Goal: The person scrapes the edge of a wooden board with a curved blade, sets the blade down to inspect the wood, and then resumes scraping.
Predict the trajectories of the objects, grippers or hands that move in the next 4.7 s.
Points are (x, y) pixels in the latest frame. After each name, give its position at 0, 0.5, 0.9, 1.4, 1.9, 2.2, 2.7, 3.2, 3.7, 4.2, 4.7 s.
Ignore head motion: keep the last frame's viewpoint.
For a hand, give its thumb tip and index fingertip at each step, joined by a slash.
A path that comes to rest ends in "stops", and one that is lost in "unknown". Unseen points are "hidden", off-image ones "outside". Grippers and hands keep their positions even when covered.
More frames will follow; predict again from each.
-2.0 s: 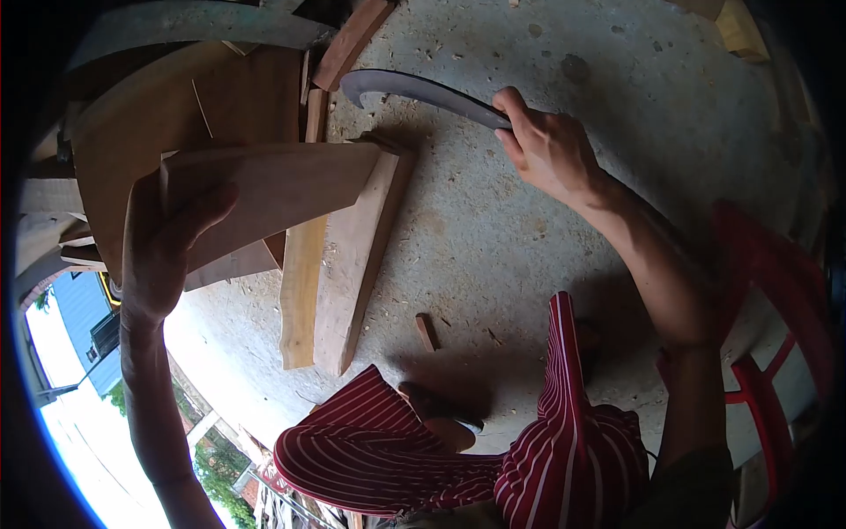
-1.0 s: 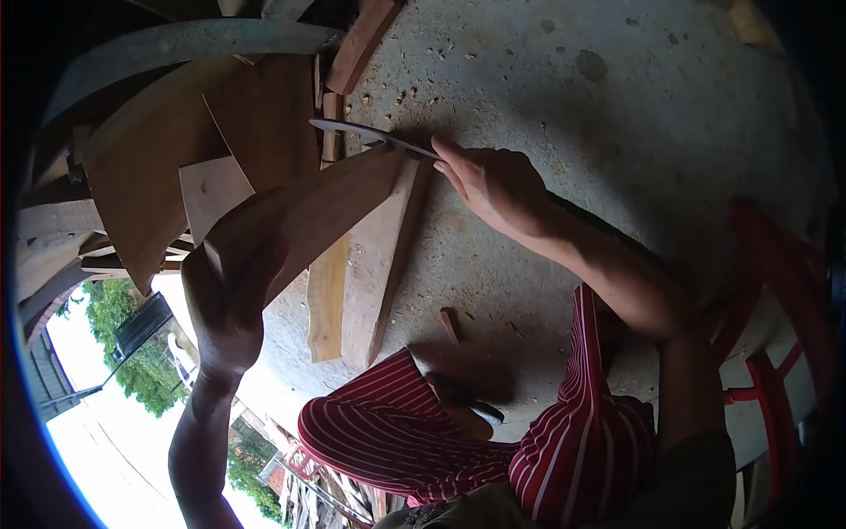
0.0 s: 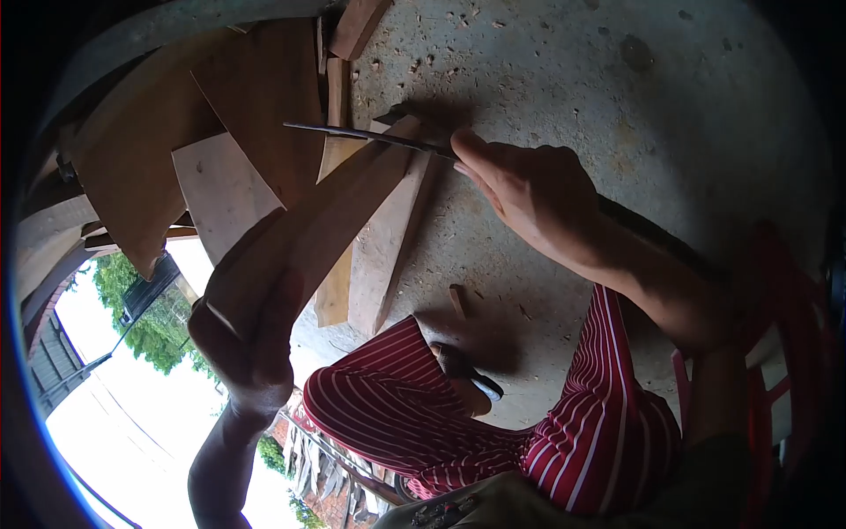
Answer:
brown wooden board: (321, 221) (333, 234) (346, 231) (341, 227) (349, 230) (348, 229) (347, 229) (341, 223) stops
long-handled curved blade: (505, 172) (508, 174) (513, 167) (508, 165) (507, 167) (508, 169) (507, 168) (506, 161) (518, 148) (518, 154) (513, 153)
left hand: (295, 282)/(277, 242) (302, 298)/(287, 245) (307, 296)/(295, 260) (300, 296)/(290, 252) (320, 294)/(303, 238) (309, 297)/(293, 248) (308, 291)/(291, 246) (304, 284)/(292, 234) (280, 286)/(261, 230) (300, 289)/(290, 238) (300, 293)/(300, 251)
right hand: (473, 167)/(472, 152) (469, 165)/(475, 156) (481, 170)/(471, 140) (486, 161)/(466, 139) (480, 172)/(466, 146) (488, 173)/(472, 148) (480, 159)/(465, 129) (474, 148)/(470, 130) (487, 150)/(477, 123) (489, 156)/(476, 131) (488, 152)/(475, 130)

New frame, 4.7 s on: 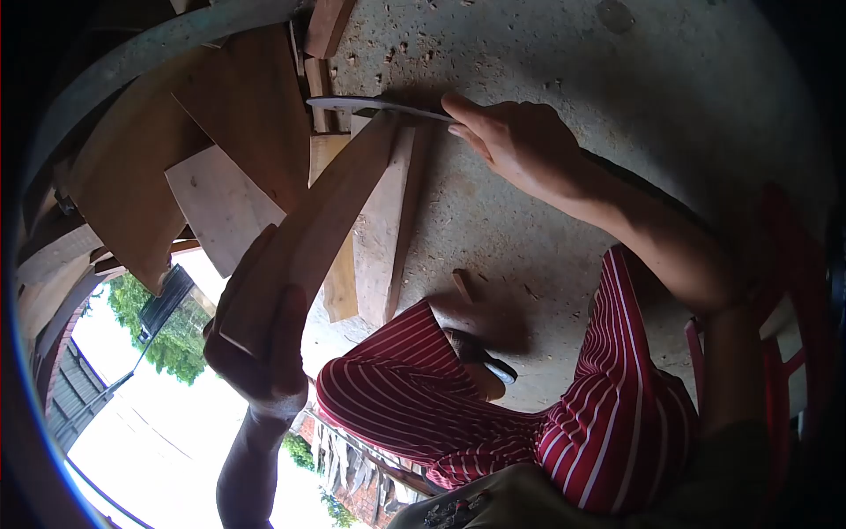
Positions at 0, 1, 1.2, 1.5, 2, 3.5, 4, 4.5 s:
brown wooden board: (315, 225) (301, 238) (288, 238) (286, 233) (268, 243) (288, 247) (285, 261) (290, 263)
long-handled curved blade: (496, 132) (481, 144) (482, 148) (482, 128) (504, 127) (455, 151) (462, 145) (469, 135)
left hand: (286, 299)/(281, 258) (304, 298)/(270, 239) (293, 293)/(261, 236) (286, 288)/(257, 231) (243, 269)/(222, 228) (250, 272)/(227, 231) (247, 278)/(224, 239) (251, 281)/(228, 246)
right hand: (469, 134)/(454, 113) (440, 138)/(458, 131) (437, 143)/(456, 135) (438, 124)/(449, 112) (449, 123)/(462, 110) (400, 144)/(420, 133) (408, 139)/(425, 132) (413, 125)/(431, 117)

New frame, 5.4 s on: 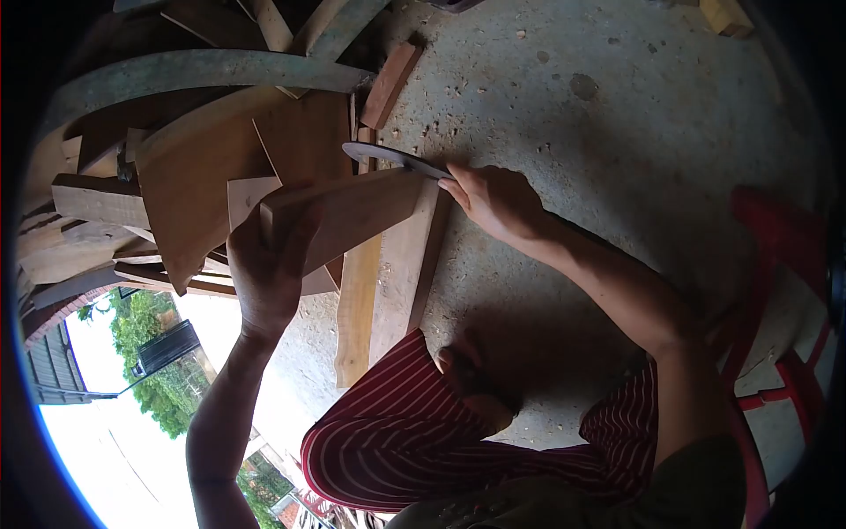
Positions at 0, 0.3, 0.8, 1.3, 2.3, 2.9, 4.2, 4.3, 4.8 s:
brown wooden board: (350, 212) (347, 210) (344, 210) (346, 208) (350, 213) (345, 213) (336, 247) (335, 255) (349, 283)
long-handled curved blade: (486, 190) (484, 192) (492, 188) (486, 193) (486, 192) (483, 193) (534, 161) (539, 162) (567, 179)
left hand: (312, 205)/(301, 179) (310, 203)/(300, 177) (309, 204)/(294, 180) (316, 215)/(305, 187) (317, 216)/(309, 190) (312, 211)/(305, 191) (295, 270)/(287, 246) (286, 297)/(278, 275) (299, 324)/(304, 294)
right hand: (449, 184)/(462, 181) (446, 174)/(460, 170) (458, 182)/(475, 182) (449, 184)/(467, 183) (449, 189)/(469, 185) (443, 186)/(458, 181) (481, 140)/(503, 144) (486, 140)/(507, 139) (415, 226)/(423, 205)

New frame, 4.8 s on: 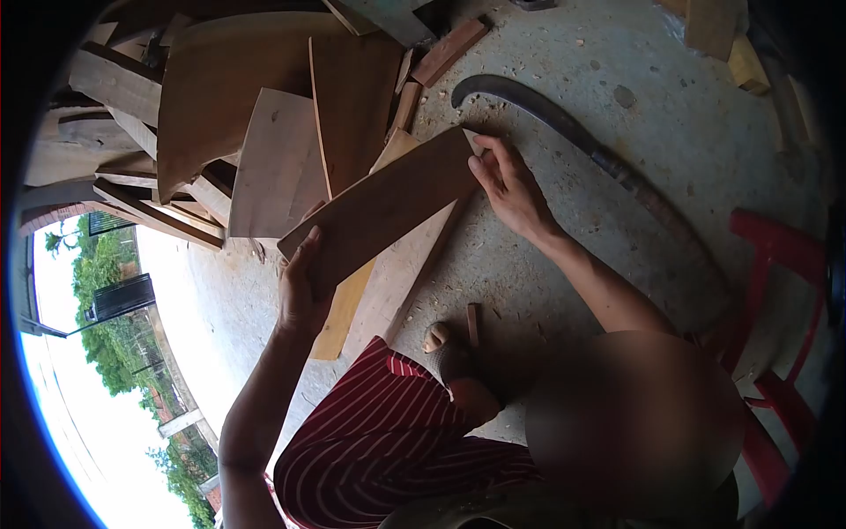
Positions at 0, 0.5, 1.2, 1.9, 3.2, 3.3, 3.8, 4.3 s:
brown wooden board: (386, 202) (440, 216) (401, 221) (423, 196) (428, 172) (426, 174) (426, 179) (371, 162)
left hand: (316, 233)/(324, 209) (315, 248)/(355, 223) (303, 269)/(317, 228) (457, 254)/(425, 196) (295, 187)/(331, 188) (291, 188)/(332, 184) (295, 184)/(339, 180) (308, 122)/(316, 137)
right hand: (473, 160)/(478, 148) (546, 122)/(526, 110) (527, 123)/(504, 138) (477, 191)/(450, 185) (566, 147)/(550, 113) (565, 143)/(545, 121) (555, 146)/(545, 151) (577, 156)/(581, 148)

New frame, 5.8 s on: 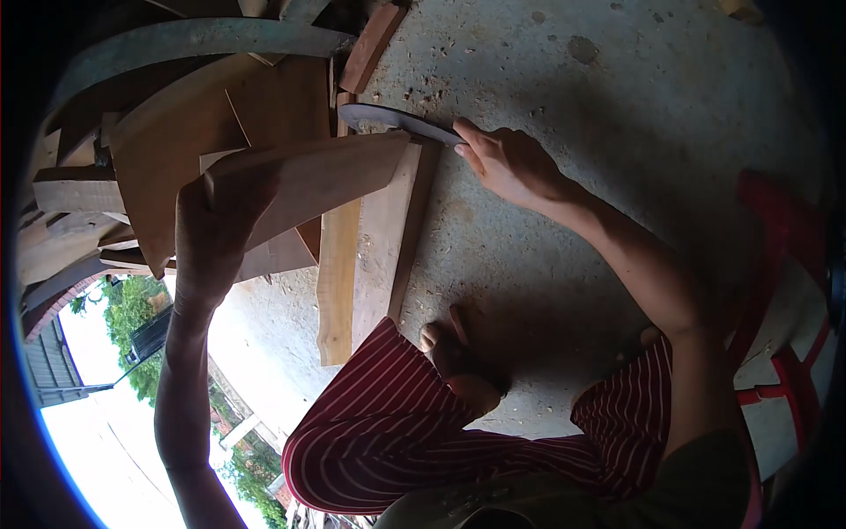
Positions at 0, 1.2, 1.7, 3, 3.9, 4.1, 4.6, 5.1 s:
long-handled curved blade: (500, 156) (467, 152) (463, 159) (476, 157) (462, 158) (470, 154) (467, 157) (469, 169)
left hand: (272, 184)/(268, 162) (287, 198)/(275, 177) (289, 204)/(280, 182) (273, 189)/(265, 167) (270, 174)/(267, 159) (269, 177)/(263, 172) (272, 185)/(271, 178) (273, 178)/(272, 172)
right hand: (462, 150)/(467, 138) (435, 159)/(445, 144) (432, 166)/(438, 152) (439, 149)/(450, 138) (420, 152)/(429, 135) (433, 148)/(443, 138) (431, 154)/(442, 148) (430, 159)/(446, 153)

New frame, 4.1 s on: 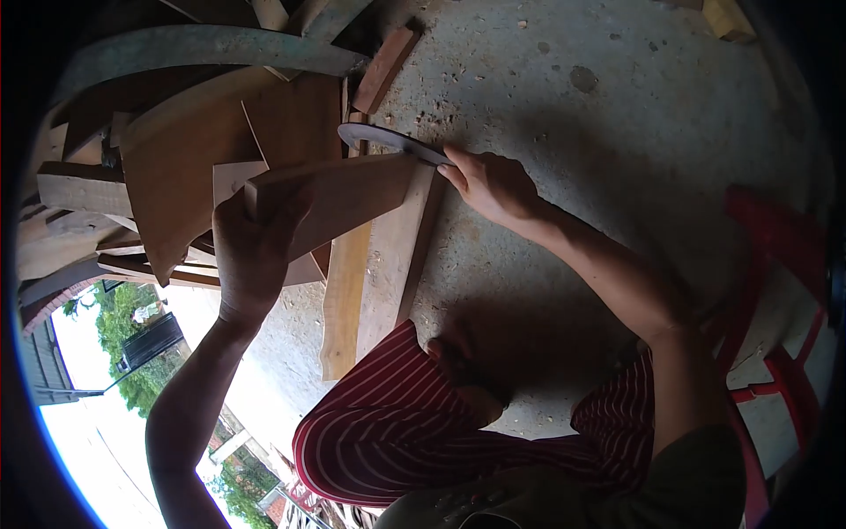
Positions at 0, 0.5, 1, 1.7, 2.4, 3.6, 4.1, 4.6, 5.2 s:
right hand: (447, 170)/(456, 161) (446, 176)/(455, 170) (447, 181)/(461, 176) (452, 167)/(466, 166) (449, 178)/(467, 171) (450, 177)/(467, 171) (457, 172)/(474, 170) (452, 179)/(471, 179) (454, 183)/(475, 179)

